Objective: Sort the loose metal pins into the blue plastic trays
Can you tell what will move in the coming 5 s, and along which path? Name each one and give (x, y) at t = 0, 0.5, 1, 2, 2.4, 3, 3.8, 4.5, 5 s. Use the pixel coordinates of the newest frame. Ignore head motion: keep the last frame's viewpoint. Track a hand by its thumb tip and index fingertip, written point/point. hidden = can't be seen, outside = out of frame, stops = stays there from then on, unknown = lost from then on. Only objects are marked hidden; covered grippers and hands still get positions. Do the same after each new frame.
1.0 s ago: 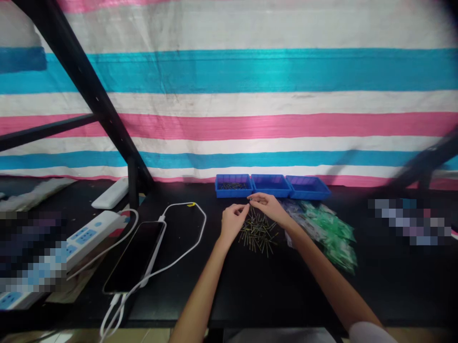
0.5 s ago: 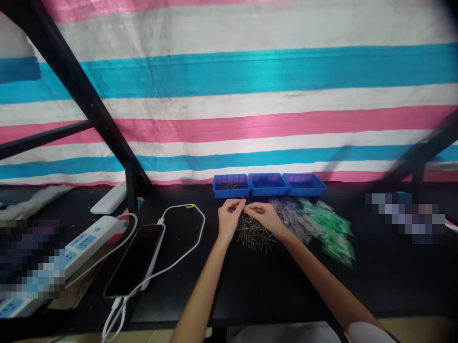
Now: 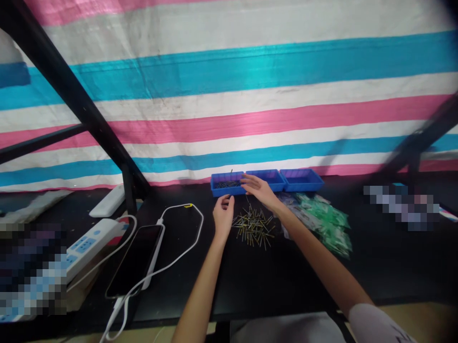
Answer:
thin metal pin: hidden hidden hidden hidden hidden (251, 208) (257, 204) (242, 184) hidden
left hand: (234, 198)/(232, 195) (241, 203)/(238, 197) (242, 200)/(242, 198) (237, 201)/(232, 197) (239, 202)/(239, 198) (247, 206)/(247, 203) (257, 206)/(257, 206) (243, 203)/(234, 194) (248, 208)/(243, 201)
right hand: (245, 187)/(241, 179) (248, 202)/(249, 203) (246, 203)/(244, 203) (257, 221)/(250, 206) (254, 213)/(254, 207) (257, 210)/(254, 210) (259, 205)/(252, 208) (246, 185)/(243, 184) (269, 215)/(263, 211)

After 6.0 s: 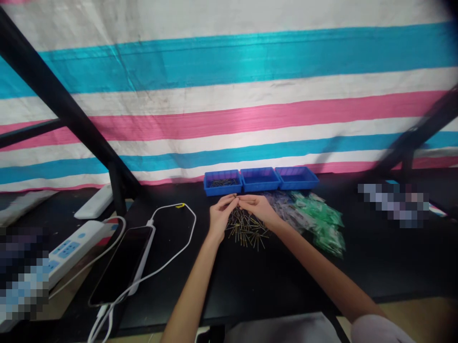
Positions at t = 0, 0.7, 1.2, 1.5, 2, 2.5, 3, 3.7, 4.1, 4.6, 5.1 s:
thin metal pin: hidden hidden hidden hidden hidden hidden hidden (245, 202) (241, 200) (234, 186) hidden
left hand: (237, 202)/(238, 197) (232, 199)/(233, 196) (224, 197)/(219, 190) (229, 202)/(227, 197) (241, 207)/(239, 202) (237, 201)/(237, 198) (227, 200)/(223, 193) (245, 207)/(245, 206) (241, 204)/(242, 202) (236, 204)/(230, 193) (230, 204)/(226, 196)
right hand: (239, 203)/(235, 199) (232, 204)/(230, 203) (235, 184)/(232, 173) (251, 208)/(248, 202) (253, 208)/(249, 205) (244, 204)/(242, 197) (244, 199)/(238, 191) (246, 200)/(240, 197) (243, 201)/(240, 199) (237, 188)/(234, 187) (269, 224)/(262, 219)

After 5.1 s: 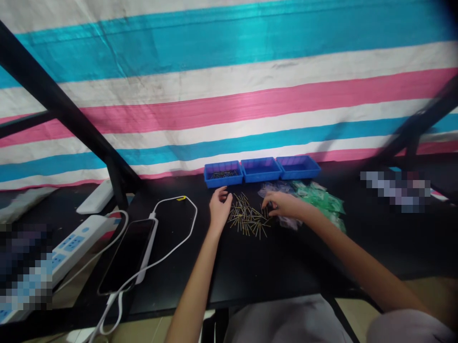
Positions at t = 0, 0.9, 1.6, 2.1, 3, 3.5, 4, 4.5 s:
thin metal pin: hidden hidden hidden (250, 197) (232, 165) hidden hidden hidden
left hand: (231, 195)/(227, 187) (242, 197)/(241, 194) (235, 191)/(224, 182) (243, 196)/(240, 188) (225, 188)/(219, 183) (248, 202)/(245, 192) (249, 202)/(247, 198) (250, 199)/(250, 196)
right hand: (270, 214)/(263, 208) (246, 195)/(242, 191) (238, 174)/(235, 165) (256, 200)/(254, 201) (235, 167)/(231, 162) (247, 195)/(243, 192) (249, 195)/(244, 194) (249, 191)/(245, 190)

